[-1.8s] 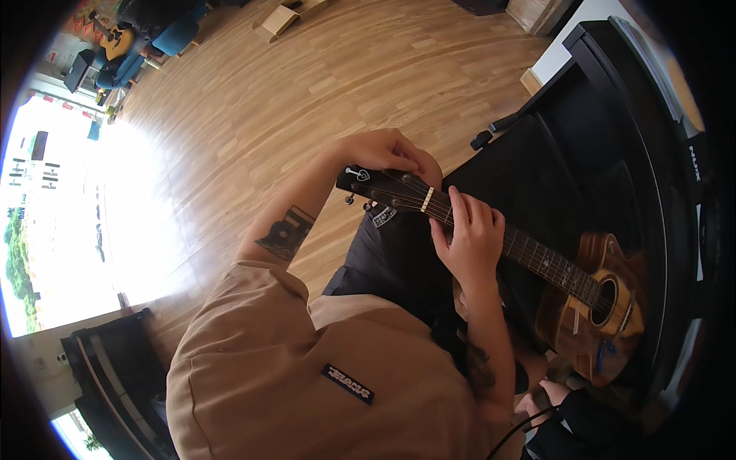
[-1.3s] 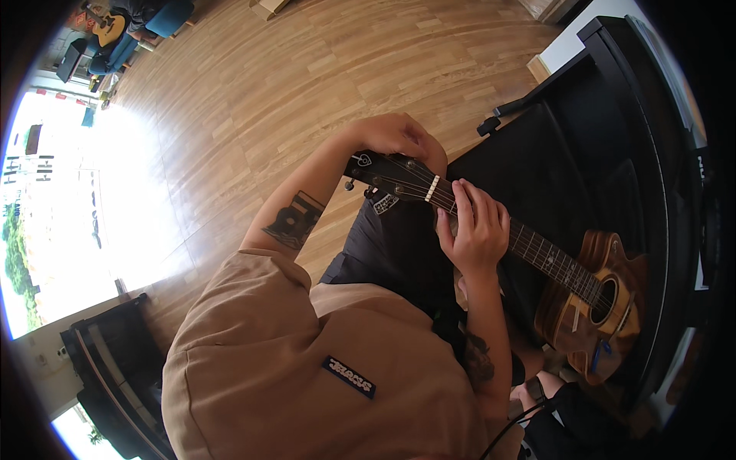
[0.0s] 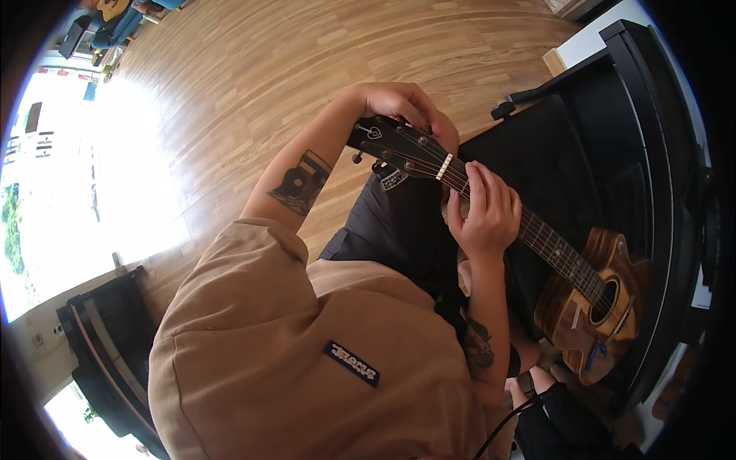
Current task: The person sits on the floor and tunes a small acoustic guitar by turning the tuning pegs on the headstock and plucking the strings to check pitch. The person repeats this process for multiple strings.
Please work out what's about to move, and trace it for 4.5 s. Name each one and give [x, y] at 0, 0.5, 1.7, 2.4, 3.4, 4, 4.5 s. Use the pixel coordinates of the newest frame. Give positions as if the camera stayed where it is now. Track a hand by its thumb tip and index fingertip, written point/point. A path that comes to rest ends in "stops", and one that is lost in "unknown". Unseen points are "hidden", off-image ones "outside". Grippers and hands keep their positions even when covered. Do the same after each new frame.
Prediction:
left hand: [428, 125]/[433, 135] [437, 132]/[435, 134] [432, 129]/[430, 134] [433, 135]/[416, 133] [427, 126]/[421, 133] [426, 129]/[426, 125] [430, 128]/[423, 133]

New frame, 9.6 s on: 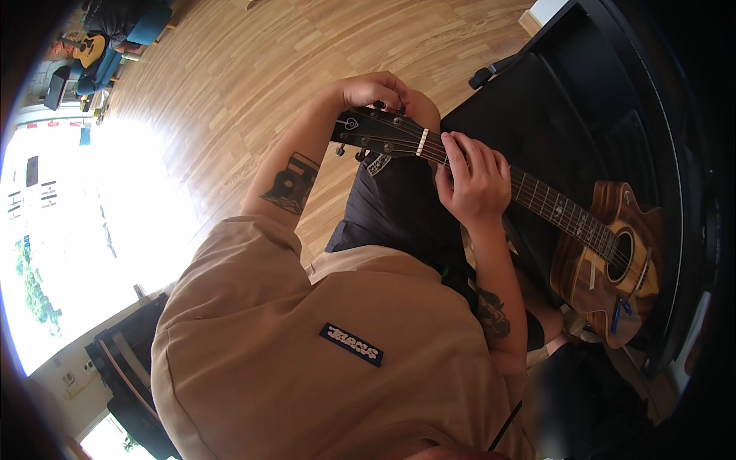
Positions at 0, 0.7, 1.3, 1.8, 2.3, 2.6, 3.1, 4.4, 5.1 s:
left hand: [397, 112]/[403, 118] [396, 112]/[402, 115] [394, 114]/[403, 117] [406, 112]/[408, 115] [404, 109]/[403, 116] [416, 112]/[411, 113] [411, 112]/[403, 116] [412, 109]/[418, 110] [413, 114]/[414, 116]

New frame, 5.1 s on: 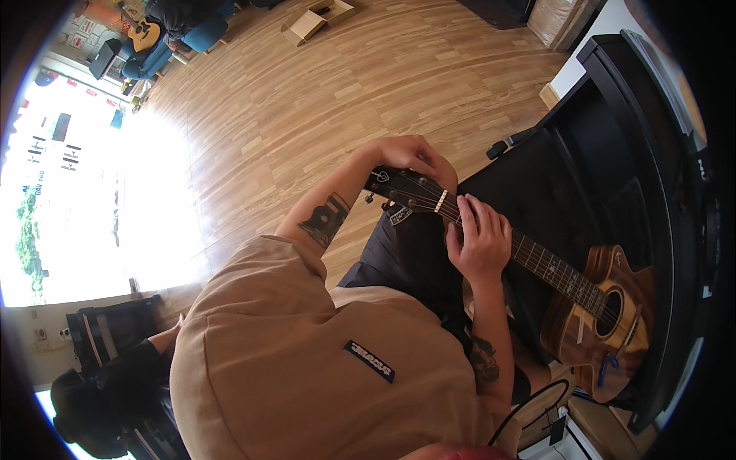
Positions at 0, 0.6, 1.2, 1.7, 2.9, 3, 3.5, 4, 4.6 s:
left hand: [434, 175]/[435, 177] [436, 175]/[420, 176] [424, 169]/[430, 174] [432, 172]/[414, 170] [436, 176]/[437, 176] [434, 174]/[436, 174] [430, 171]/[431, 176] [428, 166]/[427, 168] [435, 179]/[441, 182]
right hand: [455, 225]/[461, 195] outside outside/[485, 417] [457, 195]/[461, 193] [458, 194]/[463, 195] [454, 191]/[465, 198] [457, 192]/[478, 218] [462, 197]/[482, 223] [463, 200]/[484, 224]

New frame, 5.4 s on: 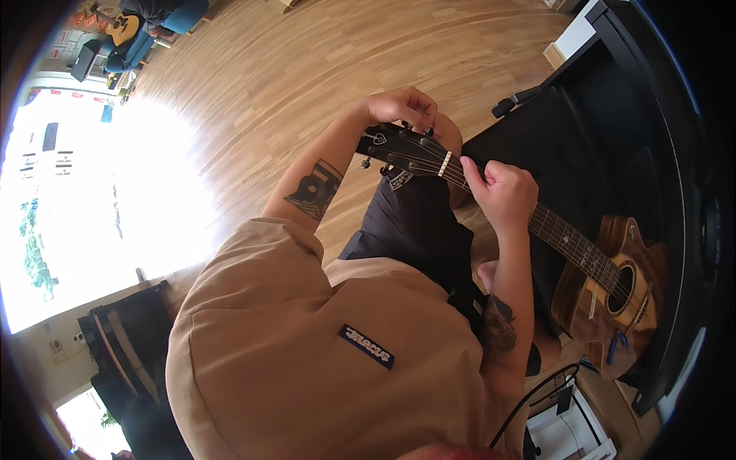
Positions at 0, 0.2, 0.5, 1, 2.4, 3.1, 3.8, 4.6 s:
left hand: [432, 129]/[427, 127] [434, 131]/[436, 131] [434, 132]/[435, 139] [431, 129]/[428, 130] [439, 137]/[438, 135] [441, 139]/[444, 133] [432, 131]/[431, 138] [439, 138]/[433, 132]

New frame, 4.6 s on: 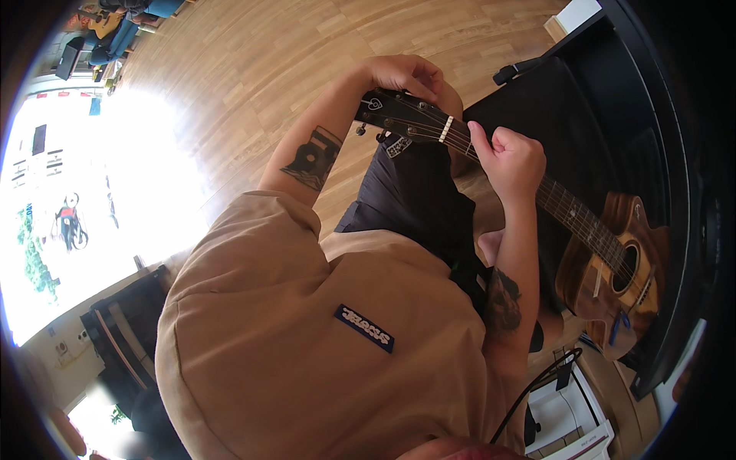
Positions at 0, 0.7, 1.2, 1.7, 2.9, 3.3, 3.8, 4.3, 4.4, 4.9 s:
left hand: [436, 103]/[429, 98] [433, 97]/[433, 102] [429, 94]/[419, 96] [429, 97]/[432, 101] [434, 99]/[427, 100] [433, 101]/[413, 98] [435, 99]/[432, 98] [430, 99]/[418, 100] [429, 99]/[413, 96] [426, 98]/[427, 103]

